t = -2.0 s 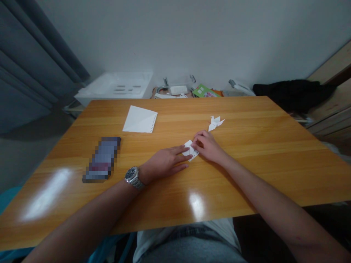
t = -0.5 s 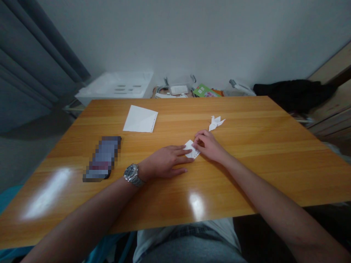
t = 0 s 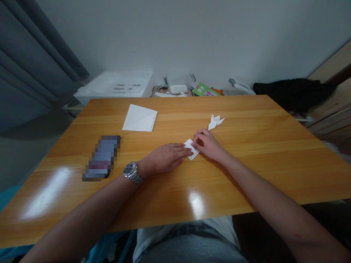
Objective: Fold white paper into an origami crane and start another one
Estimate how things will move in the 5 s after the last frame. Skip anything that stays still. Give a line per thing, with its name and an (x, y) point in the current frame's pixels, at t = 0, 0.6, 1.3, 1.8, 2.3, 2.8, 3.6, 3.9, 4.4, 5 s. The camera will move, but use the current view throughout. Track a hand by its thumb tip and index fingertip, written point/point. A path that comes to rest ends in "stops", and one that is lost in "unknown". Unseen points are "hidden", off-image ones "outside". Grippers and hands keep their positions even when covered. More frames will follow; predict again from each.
left hand: (184, 160)/(195, 154) (180, 162)/(193, 158) (181, 162)/(195, 160) (186, 167)/(195, 160) stops
right hand: (193, 143)/(195, 144) (192, 143)/(195, 145) (193, 143)/(195, 144) (192, 150)/(195, 144) (196, 143)/(197, 141) (196, 142)/(196, 141) (195, 144)/(197, 141) stops

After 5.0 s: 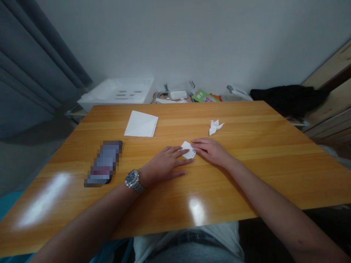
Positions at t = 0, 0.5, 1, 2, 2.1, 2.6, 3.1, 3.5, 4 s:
left hand: (186, 173)/(193, 161) (187, 174)/(194, 157) (182, 159)/(184, 152) (182, 154)/(181, 154) (182, 153)/(179, 154) (181, 150)/(180, 152) (184, 159)/(189, 155) (186, 165)/(189, 156) (186, 164)/(188, 156)
right hand: (195, 149)/(190, 147) (195, 152)/(190, 146) (193, 153)/(187, 151) (191, 161)/(185, 153) (190, 160)/(185, 154) (188, 157)/(182, 155) (195, 151)/(189, 152) (196, 148)/(190, 147) (197, 148)/(193, 148)

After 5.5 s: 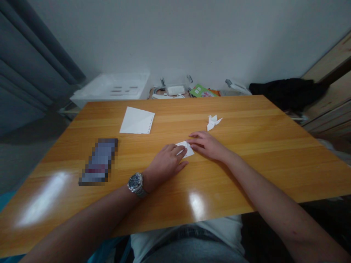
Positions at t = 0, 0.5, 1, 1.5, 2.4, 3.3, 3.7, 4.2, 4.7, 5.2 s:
right hand: (192, 146)/(186, 142) (193, 148)/(186, 143) (192, 147)/(186, 140) (192, 148)/(186, 142) (192, 147)/(185, 141) (192, 147)/(185, 139) (187, 142)/(185, 139) (186, 142)/(185, 135) (186, 140)/(186, 133) (186, 133)/(187, 130)

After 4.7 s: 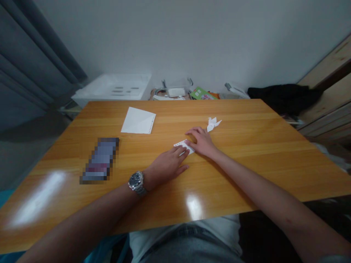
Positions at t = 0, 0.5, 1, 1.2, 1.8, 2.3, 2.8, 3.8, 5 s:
small folded white paper: (184, 148) (184, 148) (184, 148) (184, 148) (184, 150) (184, 146) (184, 147) (183, 147) (174, 142)
left hand: (188, 167)/(190, 152) (189, 167)/(189, 152) (188, 167)/(192, 151) (188, 168)/(191, 153) (185, 166)/(188, 155) (181, 161)/(185, 149) (185, 161)/(188, 149) (185, 161)/(189, 148) (180, 158)/(178, 144)
right hand: (186, 141)/(186, 134) (186, 134)/(187, 131) (190, 148)/(184, 144) (191, 148)/(184, 143) (194, 145)/(188, 143) (195, 147)/(191, 148) (194, 147)/(193, 147) (192, 146)/(192, 148) (192, 145)/(193, 143)

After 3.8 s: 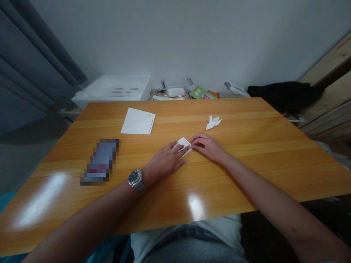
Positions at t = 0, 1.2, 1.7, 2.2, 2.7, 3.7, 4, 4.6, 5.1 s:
small folded white paper: (184, 147) (174, 142) (180, 144) stops
left hand: (185, 161)/(189, 148) (180, 159)/(178, 144) (179, 159)/(182, 146) (180, 160)/(183, 148) (179, 161)/(183, 149) (181, 158)/(182, 145) (182, 159)/(182, 146) (179, 159)/(182, 145) (178, 156)/(178, 142)
right hand: (192, 146)/(192, 148) (193, 145)/(193, 143) (192, 153)/(186, 151) (191, 157)/(184, 153) (191, 158)/(184, 154) (189, 159)/(184, 153) stops

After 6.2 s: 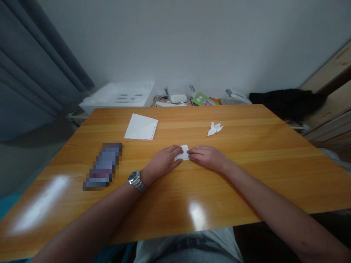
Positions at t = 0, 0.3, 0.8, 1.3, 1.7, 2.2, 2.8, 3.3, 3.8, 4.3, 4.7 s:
left hand: (181, 160)/(185, 153) (185, 162)/(186, 153) (181, 148)/(180, 144) (186, 164)/(189, 156) (186, 160)/(186, 156) (186, 164)/(188, 158) (187, 172)/(192, 164) (188, 173)/(192, 166) (189, 172)/(194, 163) stops
right hand: (192, 159)/(189, 160) (192, 157)/(189, 158) (192, 150)/(191, 145) (192, 150)/(188, 146) (194, 161)/(188, 156) (194, 155)/(192, 157) (195, 152)/(192, 153) (193, 151)/(193, 151) stops

